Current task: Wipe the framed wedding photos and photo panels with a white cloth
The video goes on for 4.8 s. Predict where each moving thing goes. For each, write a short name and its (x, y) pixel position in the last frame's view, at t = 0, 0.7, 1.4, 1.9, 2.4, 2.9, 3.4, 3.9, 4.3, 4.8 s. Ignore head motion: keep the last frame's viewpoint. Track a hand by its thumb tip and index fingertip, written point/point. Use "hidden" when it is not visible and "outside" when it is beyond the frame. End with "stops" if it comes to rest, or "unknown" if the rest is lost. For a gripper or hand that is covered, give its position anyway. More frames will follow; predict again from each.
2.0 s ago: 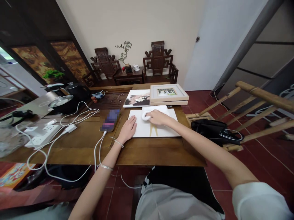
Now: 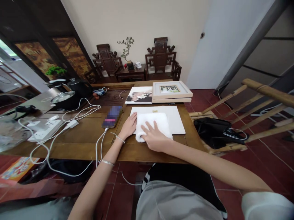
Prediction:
white cloth: (153, 126) (152, 111) (155, 119) (138, 107) (166, 105) (175, 121) (176, 119) (170, 105) (176, 121) (178, 124)
right hand: (147, 141)/(142, 136) (144, 118)/(141, 115) (150, 127)/(146, 128) (130, 111)/(130, 112) (163, 104)/(160, 106) (175, 133)/(168, 134) (174, 129)/(166, 128) (166, 108)/(161, 107) (174, 129)/(169, 130) (176, 135)/(168, 134)

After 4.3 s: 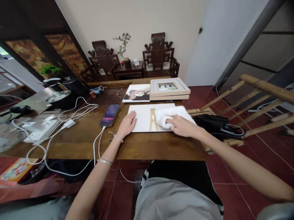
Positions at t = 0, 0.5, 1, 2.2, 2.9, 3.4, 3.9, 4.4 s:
white cloth: (174, 118) (176, 122) (169, 106) (157, 106) (158, 129) (154, 106) (154, 110) (154, 128)
right hand: (172, 126)/(167, 127) (173, 132)/(166, 132) (166, 111)/(160, 110) (156, 114)/(147, 112) (156, 143)/(147, 142) (152, 113)/(144, 112) (152, 117)/(145, 117) (149, 141)/(142, 139)

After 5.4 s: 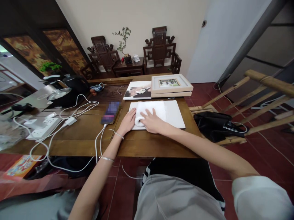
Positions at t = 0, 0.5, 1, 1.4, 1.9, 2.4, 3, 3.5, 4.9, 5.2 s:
white cloth: (151, 113) (152, 123) (150, 106) (143, 119) (154, 116) (163, 109) (173, 101) (180, 128) (180, 125) (172, 106)
left hand: (135, 115)/(138, 109) (135, 116)/(139, 110) (132, 110)/(134, 105) (123, 108)/(132, 104) (135, 115)/(138, 110) stops
right hand: (146, 124)/(140, 121) (147, 136)/(141, 134) (142, 113)/(138, 110) (138, 132)/(132, 128) (147, 126)/(143, 126) unknown

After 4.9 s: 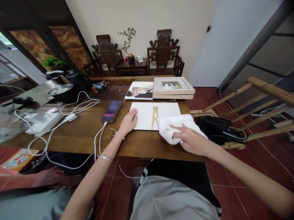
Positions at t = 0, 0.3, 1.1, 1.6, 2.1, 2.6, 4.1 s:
white cloth: (181, 128) (174, 108) (179, 125) (173, 112) (160, 103) (160, 130) (159, 125)
right hand: (184, 141)/(173, 142) (175, 115)/(167, 116) (182, 139)/(171, 139) (174, 116)/(165, 118) (158, 110)/(152, 111) (158, 145)/(149, 142) (164, 139)/(151, 138)

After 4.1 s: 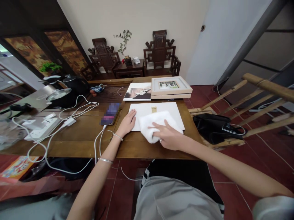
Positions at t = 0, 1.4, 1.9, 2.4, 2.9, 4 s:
white cloth: (158, 125) (153, 110) (147, 85) (186, 109) (177, 93) hidden
black wedding photo panel with white back: (154, 116) (149, 111) (142, 94) (158, 113) (155, 137) (129, 124)
left hand: (135, 117)/(138, 112) (100, 91)/(113, 81) (118, 101)/(117, 85) (132, 133)/(134, 131) (124, 151)/(124, 142) (125, 139)/(120, 134)
right hand: (163, 139)/(151, 139) (151, 130)/(144, 124) (153, 109)/(146, 96) (177, 96)/(180, 94) (194, 86)/(185, 87) unknown

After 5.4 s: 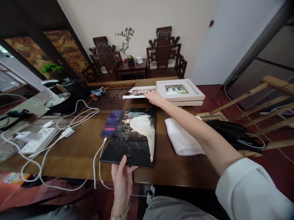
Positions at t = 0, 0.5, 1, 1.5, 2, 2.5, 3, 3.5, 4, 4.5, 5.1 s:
black wedding photo panel with white back: (133, 134) (134, 123) (135, 104) (137, 103) (139, 102) (140, 103) (141, 103) (148, 99) (148, 99) (148, 99) hidden
white wedding portrait panel: (140, 92) (140, 92) (138, 81) (138, 86) (139, 91) (141, 93) (141, 93) (144, 91) stops
wedding photo in pale wooden frame: (177, 89) (177, 89) (177, 89) (177, 89) (177, 89) (177, 89) (177, 89) (176, 89) (178, 87) (180, 86) (187, 73)
left hand: (127, 155)/(122, 148) (128, 142)/(123, 137) (132, 113)/(127, 114) unknown
right hand: (151, 96)/(145, 93) (151, 97)/(145, 93) (153, 89)/(146, 84) (151, 92)/(144, 88) (149, 97)/(145, 93) (149, 103)/(145, 99) (149, 107)/(146, 101) (186, 89)/(187, 83) (193, 93)/(194, 95) (194, 95)/(193, 97) (211, 86)/(204, 85)

